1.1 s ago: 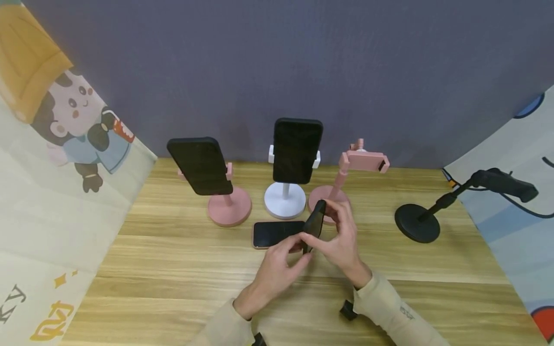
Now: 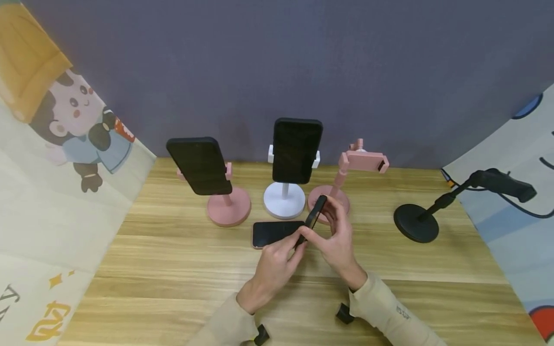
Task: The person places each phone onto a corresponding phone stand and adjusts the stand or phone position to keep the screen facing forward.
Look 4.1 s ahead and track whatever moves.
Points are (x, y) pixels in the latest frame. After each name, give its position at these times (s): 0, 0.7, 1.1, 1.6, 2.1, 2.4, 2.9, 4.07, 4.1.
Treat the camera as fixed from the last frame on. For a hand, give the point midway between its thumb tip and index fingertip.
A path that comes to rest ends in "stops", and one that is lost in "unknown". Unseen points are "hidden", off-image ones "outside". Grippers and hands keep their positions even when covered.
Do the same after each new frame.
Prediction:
phone in black case: (313, 219) (315, 220) (324, 218) (347, 214) (352, 212) (357, 208) (369, 198) (374, 174) (374, 174)
pink phone stand: (340, 179) (340, 179) (340, 179) (340, 179) (340, 179) (340, 179) (357, 166) stops
left hand: (308, 240) (310, 239) (319, 239) (326, 209) (347, 177) (355, 164) stops
right hand: (315, 214) (318, 212) (329, 210) (360, 203) (367, 200) (372, 197) (386, 186) (388, 154) (387, 154)

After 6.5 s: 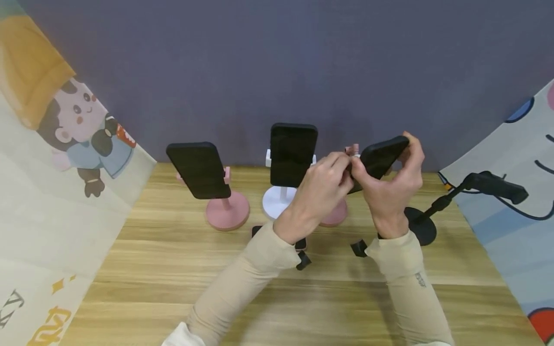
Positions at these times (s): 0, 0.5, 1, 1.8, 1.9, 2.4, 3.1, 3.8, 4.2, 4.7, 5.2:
pink phone stand: (338, 210) (338, 210) (339, 210) (339, 210) (340, 210) (348, 160) (345, 168) stops
right hand: (382, 144) (380, 141) (381, 140) (380, 136) (379, 137) (390, 149) (385, 163) (387, 173) (385, 169) stops

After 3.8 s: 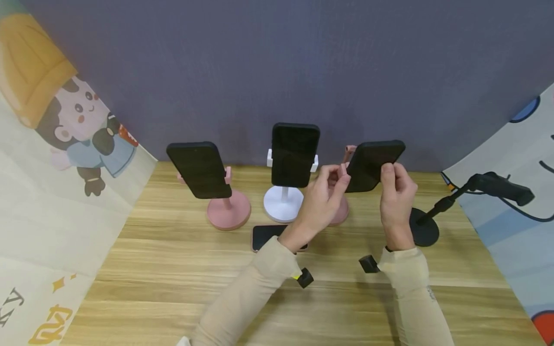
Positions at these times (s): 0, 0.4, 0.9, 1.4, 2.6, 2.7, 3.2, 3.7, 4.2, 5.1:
pink phone stand: (345, 170) (345, 170) (344, 171) (345, 170) (338, 181) stops
left hand: (349, 174) (350, 173) (350, 173) (351, 174) (332, 222) (330, 227) (324, 241) (313, 251) (300, 255) (283, 253)
right hand: (390, 174) (388, 169) (387, 166) (388, 166) (388, 181) (385, 185) (384, 196) (388, 208) (393, 214) (391, 219)

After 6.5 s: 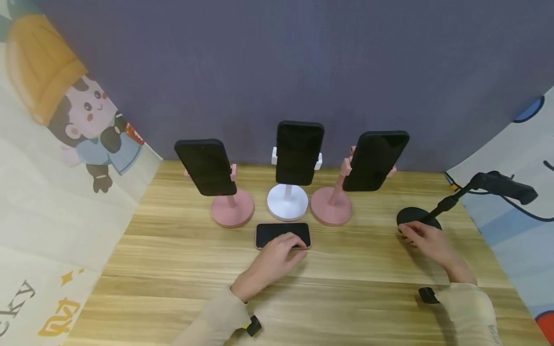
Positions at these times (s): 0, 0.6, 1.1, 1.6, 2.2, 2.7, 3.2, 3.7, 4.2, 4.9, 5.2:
black phone stand: (448, 203) (448, 203) (448, 203) (430, 198) (413, 194) (403, 193) (398, 191) stops
left hand: (309, 253) (333, 254) (343, 256) (348, 253) (351, 260) unknown
right hand: (406, 228) (431, 225) (431, 219) (416, 213) (400, 210) (391, 208) (385, 206) (387, 205) (395, 203) (366, 211) (355, 215)

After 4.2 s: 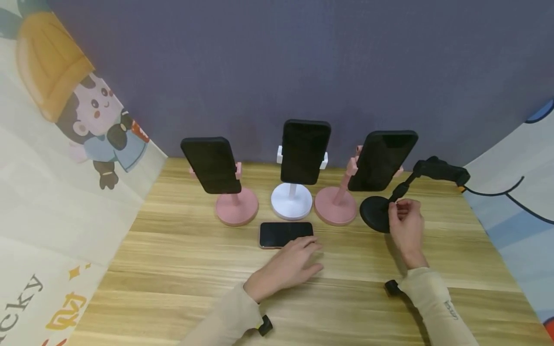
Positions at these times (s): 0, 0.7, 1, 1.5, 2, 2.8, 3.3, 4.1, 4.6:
left hand: (325, 258) (290, 242) (274, 238) (261, 240) (255, 240) (257, 242) (260, 240) (268, 229) (291, 233)
right hand: (401, 204) (371, 212) (360, 215) (328, 224) (302, 233) (271, 238) (268, 237) (277, 227) (287, 217)

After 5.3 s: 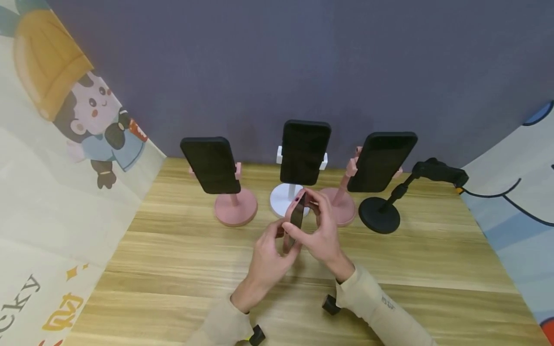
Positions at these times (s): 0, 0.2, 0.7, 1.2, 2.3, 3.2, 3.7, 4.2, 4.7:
phone in pink case: (295, 221) (295, 220) (295, 220) (296, 222) (284, 237) (284, 234) (284, 233) (290, 236) (301, 234)
left hand: (297, 233) (297, 233) (294, 233) (289, 232) (287, 235) (286, 233) (285, 232) (292, 233) (302, 232)
right hand: (299, 208) (299, 208) (305, 206) (313, 204) (315, 207) (287, 227) (288, 231) (289, 229) (299, 228)

